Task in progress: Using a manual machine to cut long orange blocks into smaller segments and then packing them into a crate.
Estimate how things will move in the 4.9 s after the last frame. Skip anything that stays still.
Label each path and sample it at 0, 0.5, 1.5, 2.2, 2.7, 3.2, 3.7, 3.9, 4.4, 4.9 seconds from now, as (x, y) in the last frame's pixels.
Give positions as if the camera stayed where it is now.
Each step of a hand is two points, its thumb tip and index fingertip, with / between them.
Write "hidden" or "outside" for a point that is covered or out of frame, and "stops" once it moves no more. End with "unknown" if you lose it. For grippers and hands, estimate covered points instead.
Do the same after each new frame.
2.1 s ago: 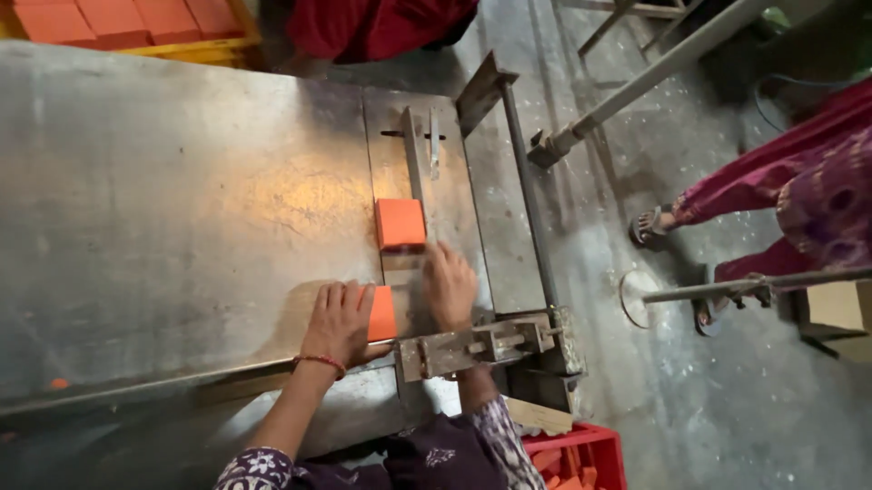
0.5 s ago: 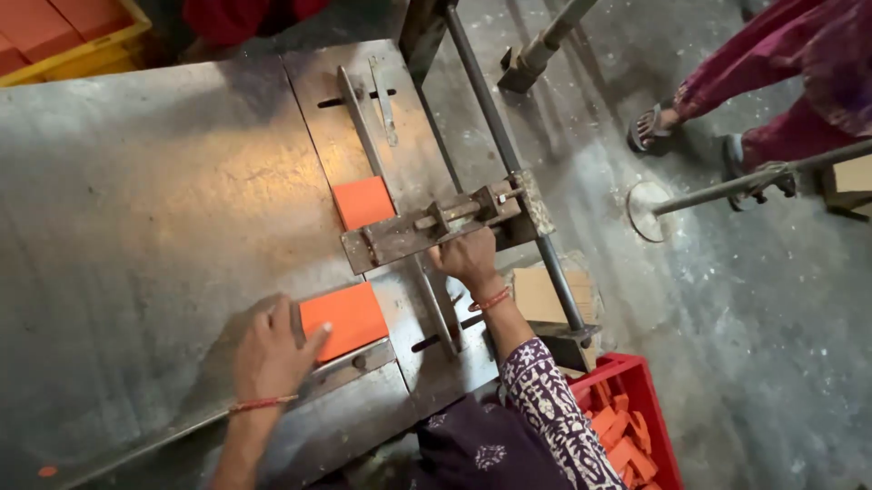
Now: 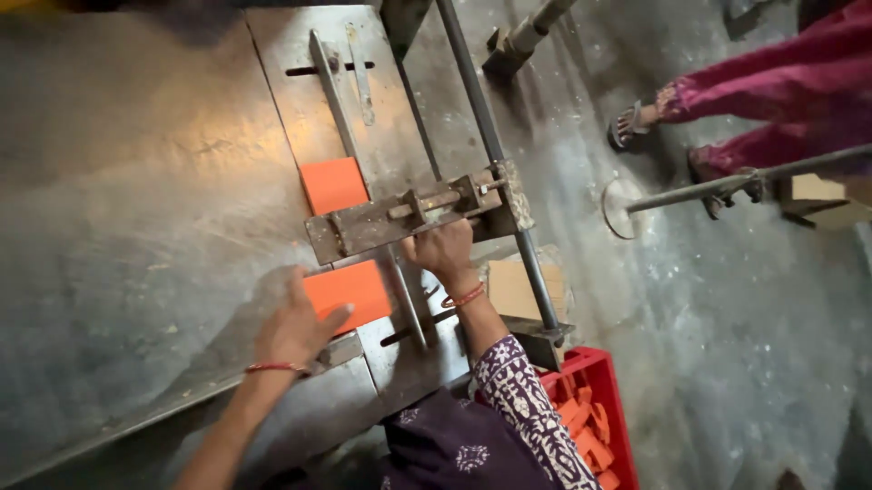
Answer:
short orange block: (346, 298) (363, 294) (350, 299) (361, 296) (365, 294) (363, 296) (354, 299) (350, 299) stops
sliding metal cutter carriage: (416, 215) (416, 215) (423, 214) (423, 212) (427, 204) (434, 228) (441, 244) (449, 257) (465, 286) (453, 301)
left hand: (345, 308)/(299, 270) (363, 347)/(311, 271) (351, 347)/(323, 270) (348, 346)/(318, 275) (353, 341)/(323, 271) (350, 339)/(318, 270) (353, 341)/(318, 270) (351, 339)/(315, 272) stops
right hand: (404, 226)/(409, 203) (402, 231)/(408, 194) (350, 278)/(343, 266) (445, 256)/(438, 228) (427, 243)/(424, 249) (432, 265)/(429, 269) (440, 283)/(438, 288) (444, 296)/(441, 300) (457, 320)/(455, 323) (394, 325)/(387, 299)

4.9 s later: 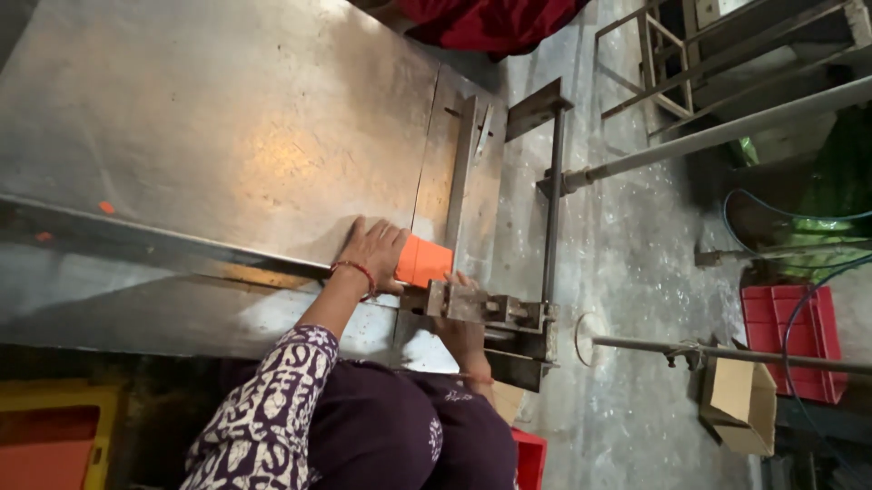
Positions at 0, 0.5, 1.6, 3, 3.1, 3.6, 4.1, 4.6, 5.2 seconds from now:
short orange block: (417, 261) (409, 253) (453, 272) hidden hidden hidden hidden hidden hidden
sliding metal cutter carriage: (488, 309) (488, 309) (488, 309) (488, 309) (492, 293) (518, 255) (471, 200) stops
square orange segment: (432, 264) (446, 189) (483, 212) hidden hidden hidden hidden hidden hidden
left hand: (401, 291)/(404, 229) (404, 285)/(409, 223) (457, 262)/(449, 234) (321, 279)/(312, 230) (310, 288)/(312, 234) (319, 301)/(316, 252) (99, 414)/(22, 406) (72, 488)/outside outside
right hand: (435, 304)/(447, 278) (454, 219)/(473, 196) (501, 388)/(502, 366) (457, 308)/(480, 295) (449, 308)/(469, 301) (466, 272)/(489, 259) (481, 230)/(506, 197) (457, 225)/(464, 191) (394, 275)/(394, 245)

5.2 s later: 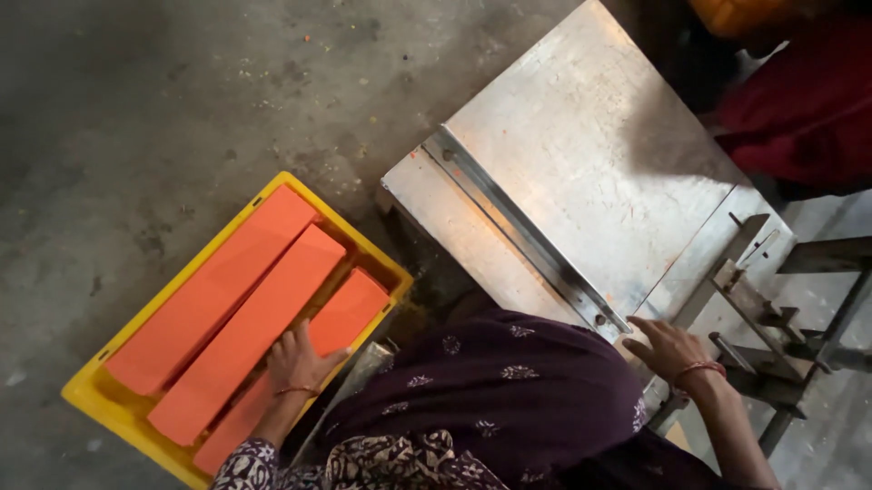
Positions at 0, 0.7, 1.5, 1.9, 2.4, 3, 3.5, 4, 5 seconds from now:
long orange block: (293, 367) (306, 370) (316, 360) (314, 358) (322, 346) (300, 393) (295, 387) (300, 387) (558, 289)
left hand: (346, 352)/(302, 320) (338, 375)/(297, 335) (368, 270)/(359, 253) (368, 277)/(354, 273) (372, 283)/(359, 282) (359, 306)/(350, 308) (333, 304)/(332, 299) unknown
right hand: (627, 339)/(633, 315) (632, 342)/(635, 317) (641, 350)/(647, 330) (640, 349)/(648, 326) (637, 336)/(646, 311) (400, 308)/(389, 271) (345, 357)/(343, 320) (331, 353)/(346, 318) (696, 349)/(695, 314)

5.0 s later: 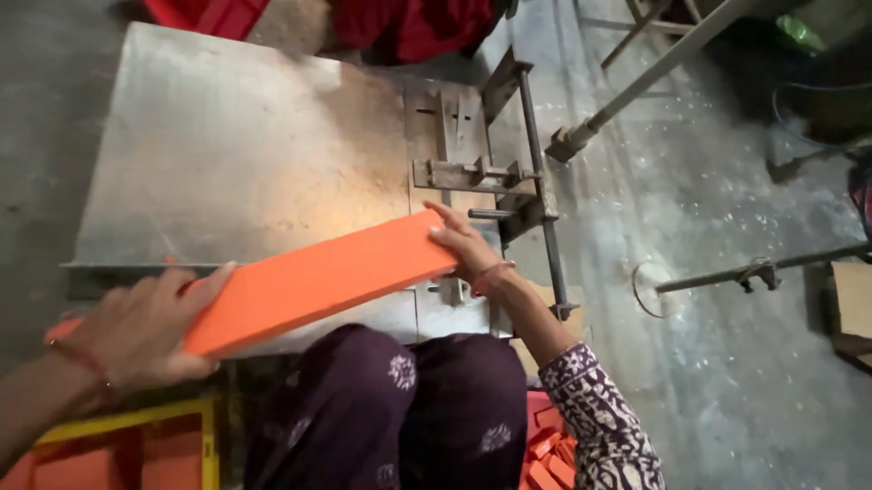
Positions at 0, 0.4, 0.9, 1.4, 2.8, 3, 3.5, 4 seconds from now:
long orange block: (279, 293) (324, 250) (321, 242) (319, 220) (311, 239) (312, 237) (316, 243) (313, 246)
left hand: (209, 365)/(222, 266) (275, 268)/(306, 225) (293, 236)/(313, 228) (319, 232)/(305, 206) (315, 258)/(302, 220) (319, 262)/(307, 217) (377, 282)/(364, 215) (328, 283)/(310, 216)
right hand: (429, 235)/(423, 204) (466, 227)/(458, 221) (468, 225)/(448, 234) (451, 224)/(454, 217) (447, 233)/(435, 215) (449, 238)/(439, 217) (428, 274)/(442, 214) (435, 278)/(436, 214)

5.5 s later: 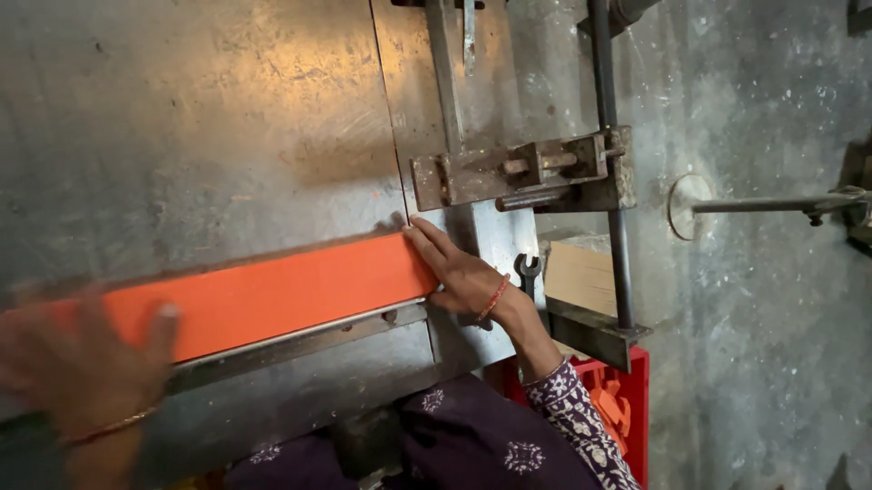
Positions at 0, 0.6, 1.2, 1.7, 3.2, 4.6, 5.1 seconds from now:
sliding metal cutter carriage: (522, 173) (522, 173) (522, 173) (521, 164) (536, 234) (539, 286) (539, 286)
long orange block: (234, 305) (232, 311) (234, 316) (237, 316) (216, 298) (229, 284) (221, 277)
thin orange offcut: hidden hidden hidden hidden hidden (447, 282) (611, 433)
left hand: (174, 320)/(104, 306) (331, 332)/(281, 259) (330, 329)/(285, 263) (330, 337)/(290, 265) (322, 328)/(278, 256) (328, 314)/(287, 237) (319, 308)/(275, 242)
right hand: (440, 293)/(411, 225) (429, 309)/(414, 230) (480, 286)/(507, 230) (507, 196)/(502, 201) (516, 260)/(516, 264) (462, 303)/(468, 294) (593, 440)/(596, 428)

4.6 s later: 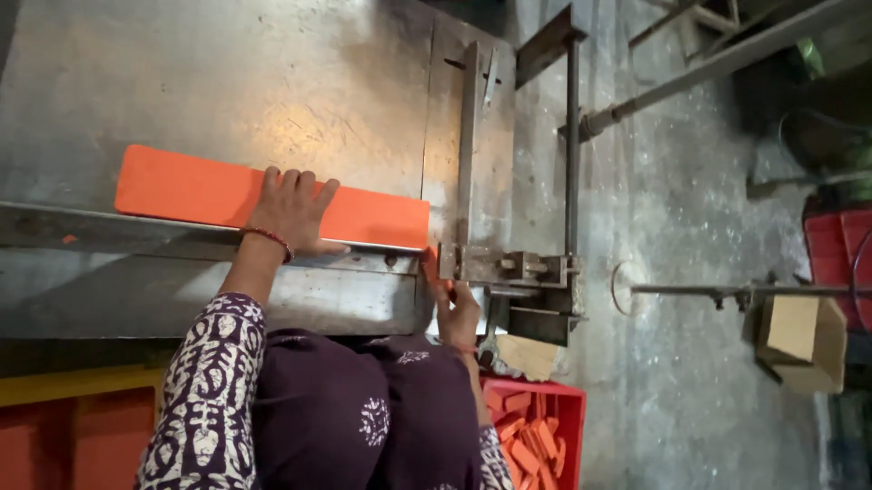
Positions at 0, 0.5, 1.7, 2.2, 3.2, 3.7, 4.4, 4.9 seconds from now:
sliding metal cutter carriage: (508, 267) (508, 267) (503, 230) (512, 162) (512, 111) stops
thin orange offcut: (432, 268) (549, 429) hidden hidden hidden hidden hidden hidden
right hand: (441, 287)/(447, 282) (534, 435)/(537, 424) (487, 243)/(497, 229) (491, 174)/(496, 188) (466, 157)/(475, 144) (471, 235)/(478, 220) (606, 287)/(576, 259) (652, 301)/(652, 255)

